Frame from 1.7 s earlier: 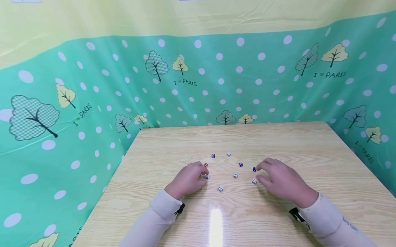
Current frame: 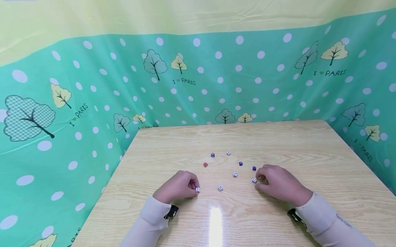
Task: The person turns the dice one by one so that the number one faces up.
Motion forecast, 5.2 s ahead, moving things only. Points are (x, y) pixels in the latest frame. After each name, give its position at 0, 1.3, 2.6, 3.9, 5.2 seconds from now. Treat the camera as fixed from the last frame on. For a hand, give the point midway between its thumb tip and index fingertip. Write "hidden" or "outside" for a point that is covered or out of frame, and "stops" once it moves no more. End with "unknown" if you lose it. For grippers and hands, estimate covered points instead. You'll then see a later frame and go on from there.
white die: (254, 180) (257, 181) (270, 186) stops
right hand: (255, 184) (257, 185) (269, 191) stops

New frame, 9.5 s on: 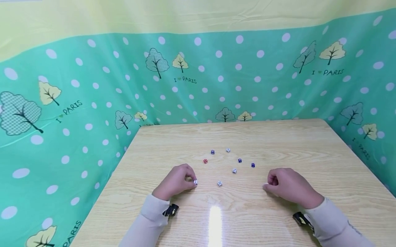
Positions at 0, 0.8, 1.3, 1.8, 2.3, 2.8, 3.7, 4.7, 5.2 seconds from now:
white die: hidden (266, 184) (266, 182) (266, 182) (267, 183) (266, 184) (283, 168) (289, 167) hidden
right hand: (267, 189) (265, 187) (264, 186) (266, 185) (266, 186) (265, 187) (282, 171) (289, 170) (284, 167)

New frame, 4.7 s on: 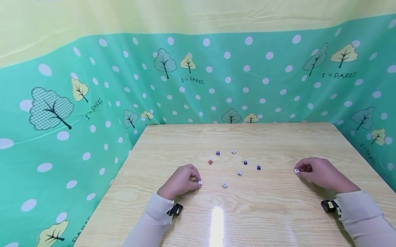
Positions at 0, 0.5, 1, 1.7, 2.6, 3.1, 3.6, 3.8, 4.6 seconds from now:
dark blue die: (259, 167) (259, 167) (259, 167) (259, 167) (263, 176) (262, 189) (263, 194) stops
right hand: (296, 174) (291, 170) (268, 168) (258, 170) (263, 180) (262, 194) (261, 198) stops

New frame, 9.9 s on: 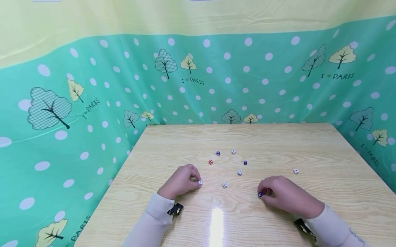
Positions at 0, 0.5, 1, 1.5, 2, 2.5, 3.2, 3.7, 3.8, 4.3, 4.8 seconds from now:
right hand: (259, 199) (262, 197) (262, 198) (260, 198) (261, 197) (261, 197) (260, 196) (261, 197) (262, 197) (262, 195) (272, 197)

